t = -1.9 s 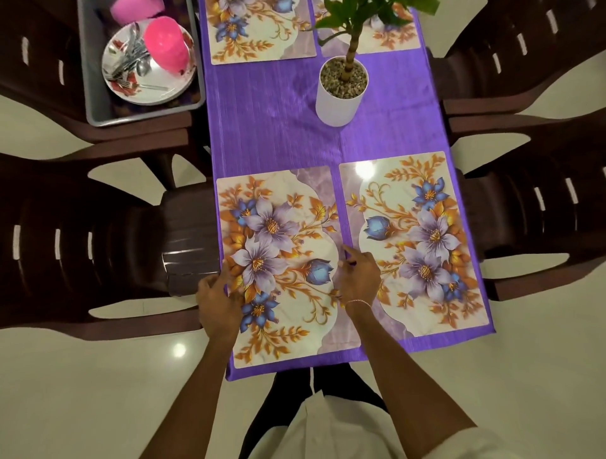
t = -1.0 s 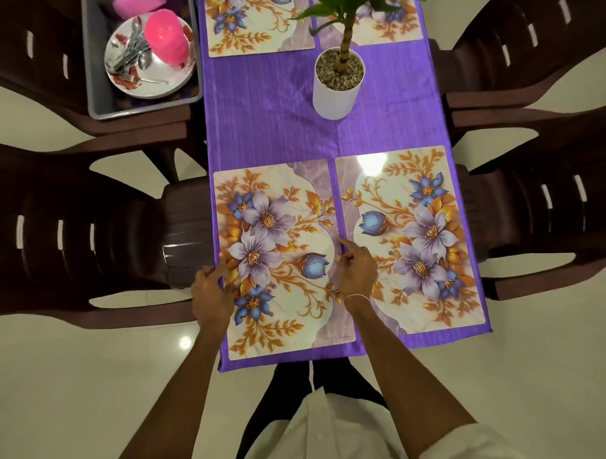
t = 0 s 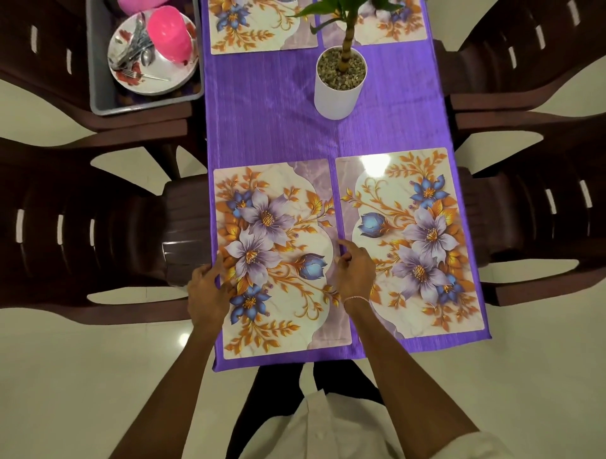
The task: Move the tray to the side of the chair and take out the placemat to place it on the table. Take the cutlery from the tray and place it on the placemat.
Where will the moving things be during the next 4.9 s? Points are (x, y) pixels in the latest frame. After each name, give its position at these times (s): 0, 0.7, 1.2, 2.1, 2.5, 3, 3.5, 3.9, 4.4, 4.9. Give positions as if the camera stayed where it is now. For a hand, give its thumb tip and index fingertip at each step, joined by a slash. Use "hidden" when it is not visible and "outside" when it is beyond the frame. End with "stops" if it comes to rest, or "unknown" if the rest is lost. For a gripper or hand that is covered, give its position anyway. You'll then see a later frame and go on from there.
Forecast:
floral placemat: (279, 257) (286, 244) stops
left hand: (233, 277)/(218, 269) (69, 284)/(35, 252) outside outside outside outside outside outside/(121, 7) (130, 7)/(139, 12) (135, 4)/(145, 13)
right hand: (341, 252)/(342, 242) (138, 252)/(158, 221) outside outside outside outside/(65, 1) (116, 41)/(120, 48) (132, 48)/(135, 47) (139, 41)/(140, 45) (120, 62)/(120, 61)

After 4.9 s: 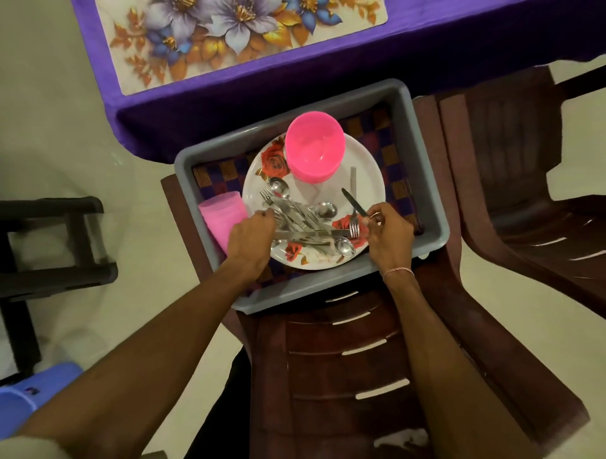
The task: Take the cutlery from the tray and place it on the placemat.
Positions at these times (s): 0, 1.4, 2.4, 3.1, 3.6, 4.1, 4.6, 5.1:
steel fork: (353, 201) (388, 200) outside outside outside outside outside outside
steel spoon: (289, 234) (254, 221) outside outside outside outside outside outside
steel table knife: (362, 209) (403, 197) outside outside outside outside outside outside
left hand: (257, 230)/(265, 217) (242, 187)/(251, 190) outside outside outside outside outside outside
right hand: (367, 220)/(367, 218) (383, 213)/(388, 207) outside outside outside outside outside outside

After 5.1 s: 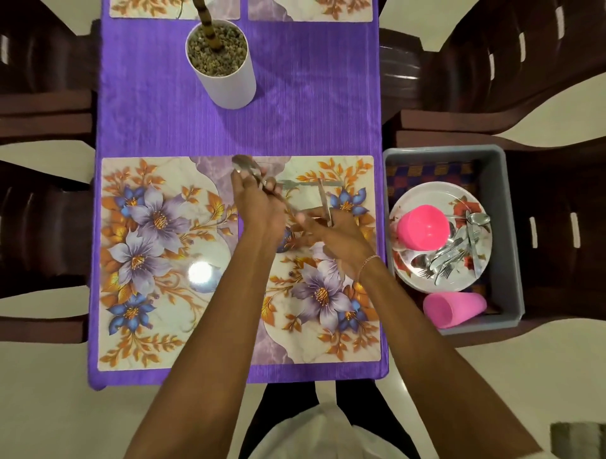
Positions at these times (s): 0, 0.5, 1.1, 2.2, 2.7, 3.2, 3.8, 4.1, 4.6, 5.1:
steel spoon: (268, 187) (310, 161) (301, 166) stops
steel table knife: (326, 205) (389, 147) (362, 149) (321, 284) (315, 331) (312, 341) (312, 345) stops
left hand: (247, 178)/(254, 172) (274, 164)/(272, 157) (264, 164)/(267, 160) (282, 294)/(292, 293) (271, 337)/(268, 333) (269, 341)/(266, 337) (268, 334)/(265, 330) (367, 294)/(366, 294) (424, 280)/(424, 276) (431, 275)/(420, 271)
right hand: (300, 219)/(300, 224) (351, 165)/(352, 164) (343, 159)/(352, 166) (351, 286)/(348, 286) (358, 335)/(355, 337) (358, 344)/(354, 342) (368, 342)/(366, 337) (443, 315)/(444, 316) (466, 254)/(456, 250) (455, 254)/(450, 253)

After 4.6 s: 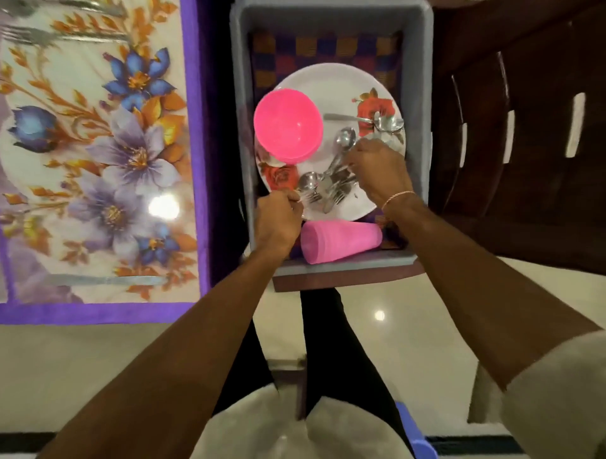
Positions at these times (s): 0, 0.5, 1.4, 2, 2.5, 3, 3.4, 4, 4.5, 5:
steel table knife: hidden hidden (333, 180) (305, 187) outside outside outside outside outside outside
steel fork: hidden (308, 196) (302, 191) (208, 186) outside outside outside outside outside outside
steel spoon: hidden hidden (327, 171) (281, 127) outside outside outside outside outside outside
left hand: (298, 203)/(300, 199) (316, 199)/(304, 193) (298, 193)/(306, 188) (186, 164)/(199, 168) outside outside outside outside outside outside
right hand: (361, 171)/(349, 165) (353, 172)/(345, 170) (365, 163)/(351, 163) (306, 178)/(302, 166) outside outside outside outside outside outside

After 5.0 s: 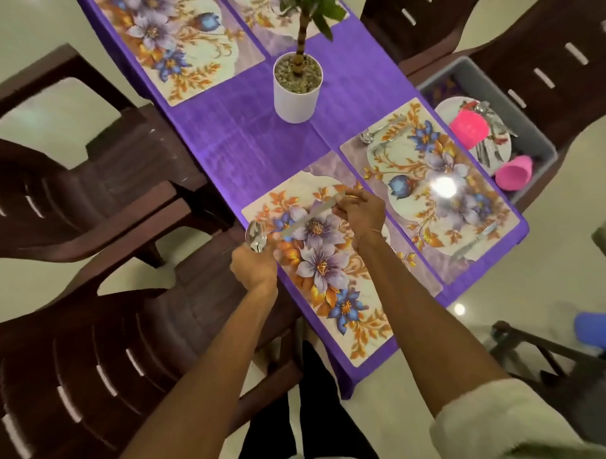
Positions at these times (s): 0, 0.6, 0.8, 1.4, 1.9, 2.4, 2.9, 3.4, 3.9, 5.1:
steel table knife: (309, 216) (298, 193) (297, 192) stops
steel fork: (259, 242) (263, 210) (263, 210) (256, 210) (320, 252) (381, 307) (386, 304) (391, 307) stops
steel spoon: (255, 240) (258, 209) (258, 209) (251, 209) (317, 254) (349, 320) (356, 317) (360, 316) (408, 324) (399, 319)
left hand: (273, 238)/(263, 245) (269, 210)/(258, 217) (267, 209)/(258, 216) (266, 206)/(255, 214) (320, 252)/(333, 263) (364, 322)/(357, 332) (361, 319)/(350, 320) (368, 316)/(359, 320) (376, 345)/(380, 337) (374, 334)/(371, 337)
right hand: (339, 203)/(342, 196) (329, 172)/(328, 170) (326, 170)/(329, 168) (323, 165)/(327, 167) (325, 238)/(324, 237) (400, 289)/(401, 285) (405, 288)/(406, 281) (418, 282)/(421, 281) (427, 301)/(429, 297) (413, 299)/(418, 295)

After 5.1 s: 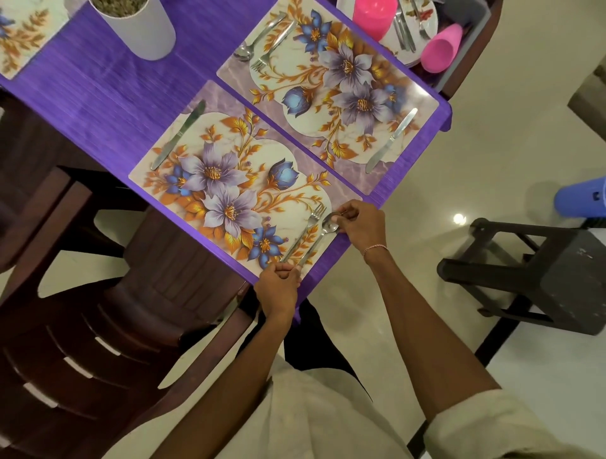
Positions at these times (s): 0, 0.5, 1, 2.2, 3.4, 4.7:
steel spoon and fork bunch: hidden hidden hidden (399, 9) (400, 12) (251, 290)
steel table knife: hidden hidden hidden (406, 14) (405, 22) (290, 251)
left hand: (298, 263)/(293, 268) (282, 236)/(279, 242) (377, 92)/(376, 94) (398, 26)/(393, 19) (408, 26)/(404, 26) (259, 291)/(303, 276)
right hand: (333, 219)/(338, 214) (376, 198)/(380, 196) (461, 79)/(459, 79) (418, 12)/(423, 8) (397, 16)/(405, 4) (285, 249)/(275, 240)

